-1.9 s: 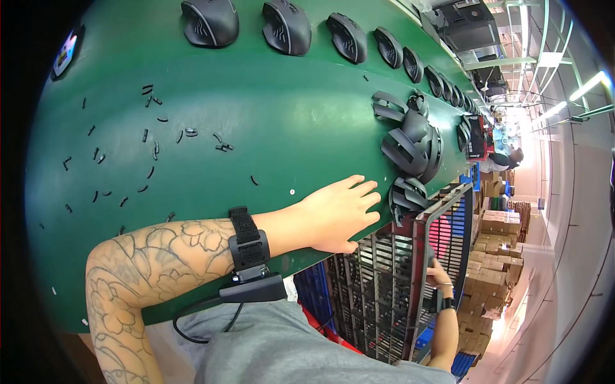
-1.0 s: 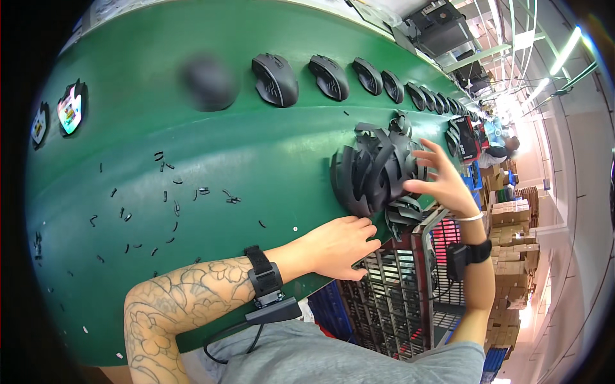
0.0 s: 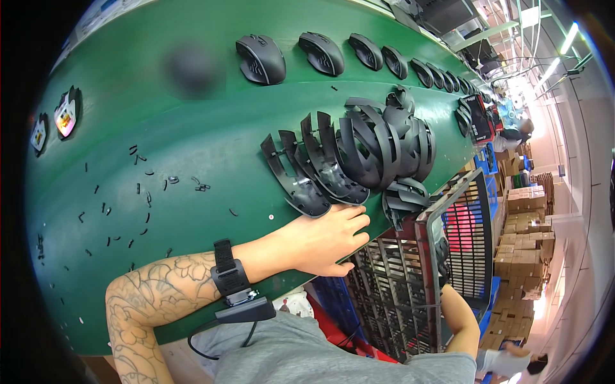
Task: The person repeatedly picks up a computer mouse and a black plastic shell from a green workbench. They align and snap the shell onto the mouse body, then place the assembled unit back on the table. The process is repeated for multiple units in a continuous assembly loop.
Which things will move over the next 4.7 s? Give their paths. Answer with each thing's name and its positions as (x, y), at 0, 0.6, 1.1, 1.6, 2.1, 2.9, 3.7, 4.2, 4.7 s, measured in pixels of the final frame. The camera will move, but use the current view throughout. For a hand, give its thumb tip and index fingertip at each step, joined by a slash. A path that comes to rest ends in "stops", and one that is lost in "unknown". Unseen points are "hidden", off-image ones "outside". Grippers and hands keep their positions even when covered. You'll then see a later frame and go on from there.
stack of black plastic shells: hidden hidden hidden (431, 281) (431, 281) (431, 281) (433, 283) (438, 292) (432, 287)
left hand: (348, 265)/(355, 239) (348, 264)/(360, 235) (342, 262)/(355, 237) (339, 264)/(351, 237) (333, 262)/(346, 234) (338, 259)/(352, 231) (342, 259)/(355, 232) (344, 259)/(358, 234) (338, 252)/(352, 228)
right hand: (413, 253)/(412, 247) (454, 146)/(460, 138) (467, 189)/(468, 186) (432, 249)/(446, 246) (427, 248)/(442, 245) (435, 262)/(442, 260) (413, 284)/(427, 265) (415, 293)/(417, 278) (409, 289)/(405, 279)

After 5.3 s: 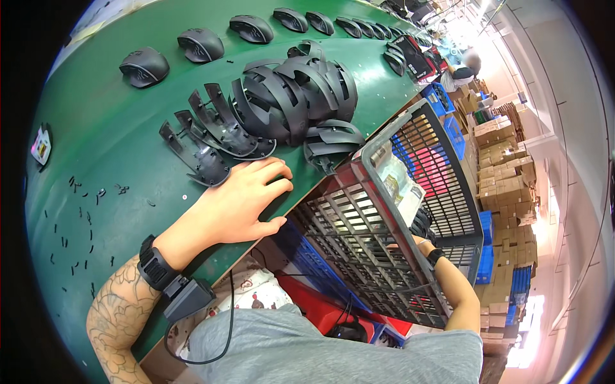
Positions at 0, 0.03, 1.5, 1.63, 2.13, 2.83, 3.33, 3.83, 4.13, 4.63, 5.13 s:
stack of black plastic shells: (411, 243) (411, 242) (407, 243) (409, 231) (458, 121) (182, 126) (181, 133) (155, 161) (148, 154) (144, 131) (120, 140)
left hand: (279, 221)/(285, 189) (279, 220)/(285, 189) (281, 222)/(286, 191) (278, 221)/(284, 190) (284, 220)/(290, 189) (291, 218)/(294, 191) (292, 201)/(289, 177) (266, 194)/(262, 174) (255, 196)/(251, 179) (212, 182)/(200, 169) (104, 142)/(91, 138)
right hand: (390, 254)/(386, 241) (390, 253)/(387, 240) (396, 257)/(392, 248) (403, 241)/(399, 232) (460, 153)/(452, 109) (209, 142)/(231, 112) (219, 141)/(196, 58) (177, 152)/(144, 109) (166, 129)/(140, 70) (148, 116)/(154, 43) (136, 135)/(126, 35)

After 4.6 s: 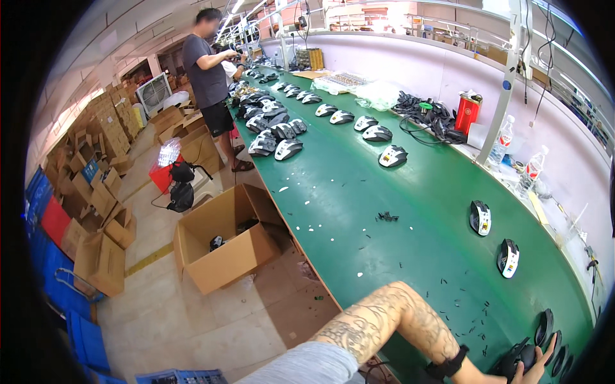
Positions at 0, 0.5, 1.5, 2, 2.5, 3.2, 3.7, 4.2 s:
stack of black plastic shells: (517, 361) (518, 360) (528, 346) hidden hidden hidden (510, 370) (510, 370)
black plastic mouse shell: hidden hidden (537, 335) (537, 336) (528, 321) (513, 327) (520, 325) (519, 327)
computer mouse body: (507, 258) (507, 258) (507, 258) (507, 258) (507, 258) (507, 258) (507, 258) (496, 245)
left hand: outside (510, 331)/(510, 316) (512, 342)/(515, 329) (518, 327)/(519, 316) (531, 293)/(524, 310) (521, 307)/(511, 322) (522, 281)/(521, 245) (487, 257)/(487, 229)
right hand: (523, 359)/(552, 337) (518, 362)/(558, 332) (522, 355)/(551, 330) (516, 357)/(547, 349) (512, 347)/(542, 333) (501, 332)/(529, 316) (506, 337)/(527, 319) (509, 333)/(526, 318)

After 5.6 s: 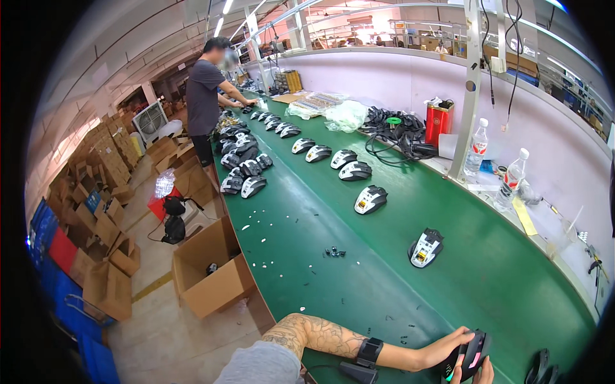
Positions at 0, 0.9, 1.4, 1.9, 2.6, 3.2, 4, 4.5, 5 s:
black plastic mouse shell: (474, 354) (469, 352) (494, 329) (492, 337) (513, 334) (484, 304) stops
computer mouse body: (464, 360) (465, 356) (478, 338) (480, 341) (504, 338) (483, 305) (481, 300) stops
black plastic mouse shell: hidden hidden hidden hidden hidden (454, 367) (462, 365) (469, 366) (472, 366)
left hand: (470, 333)/(473, 337) (469, 360)/(475, 332) (466, 344)/(464, 321) (458, 308)/(459, 320) (463, 361)/(448, 369) (453, 306)/(446, 312) (463, 350)/(470, 352) (475, 352)/(470, 354) (463, 268)/(454, 240)
right hand: (462, 367)/(488, 356) (461, 368)/(488, 352) (472, 367)/(456, 376) (464, 369)/(451, 371) (475, 370)/(466, 366) (440, 379)/(466, 362) (462, 373)/(481, 358) (454, 375)/(485, 356) (456, 373)/(478, 360)

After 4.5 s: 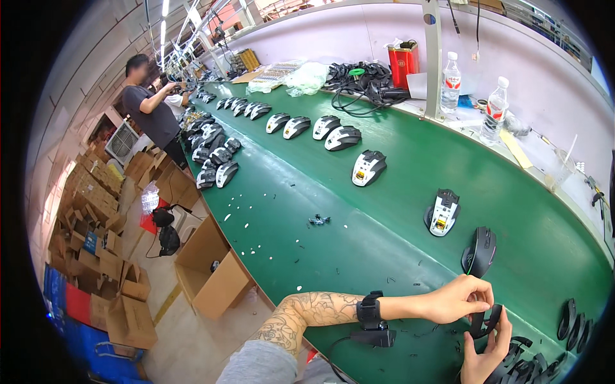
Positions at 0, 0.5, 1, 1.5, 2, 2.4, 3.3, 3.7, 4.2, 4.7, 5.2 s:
computer mouse body: (442, 213) (442, 213) (442, 213) (442, 213) (442, 213) (442, 213) (442, 213) (442, 213) (442, 213) (442, 213) (476, 230)
black and white mouse body: (343, 138) (343, 138) (343, 138) (349, 140) (344, 138) (345, 143) (238, 175) stops
black and white mouse body: (326, 127) (326, 127) (326, 127) (326, 127) (326, 127) (326, 127) (326, 127) (323, 133) (294, 155) (255, 178) (255, 178)
left hand: (488, 307)/(484, 309) (459, 214)/(442, 184) (342, 142)/(315, 123) (358, 151)/(345, 130) (356, 141)/(337, 130) (359, 151)/(338, 137) (249, 168)/(228, 166) (334, 139)/(312, 129) (305, 164)/(282, 152) (395, 178)/(391, 157) (492, 242)/(477, 202)
right hand: (470, 333)/(500, 309) (472, 331)/(494, 315) (471, 331)/(487, 318) (466, 331)/(483, 321) (464, 332)/(482, 321) (462, 332)/(481, 320) (459, 330)/(477, 319) (461, 330)/(479, 319) (464, 333)/(482, 322) (465, 332)/(481, 321) (453, 337)/(479, 320)

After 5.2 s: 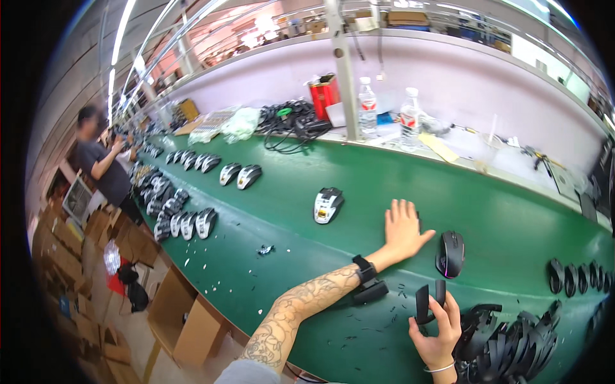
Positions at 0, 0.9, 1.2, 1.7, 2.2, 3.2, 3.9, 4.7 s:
black plastic mouse shell: (430, 301) (421, 294) (397, 295) (385, 300) (389, 294) (398, 295) (400, 269) (406, 234)
computer mouse body: (407, 226) (384, 280) (395, 294) (379, 302) (383, 298) (395, 297) (401, 270) (406, 235)
left hand: (429, 233)/(405, 202) (379, 276)/(374, 270) (377, 288)/(387, 280) (399, 311)/(382, 278) (397, 302)/(384, 272) (376, 275)/(396, 284) (368, 254)/(383, 258) (458, 328)/(470, 308)
right hand: (414, 322)/(430, 298) (406, 322)/(439, 296) (387, 330)/(415, 301) (388, 325)/(413, 296) (421, 309)/(415, 321) (430, 312)/(421, 312) (413, 313)/(397, 324) (400, 340)/(400, 342)

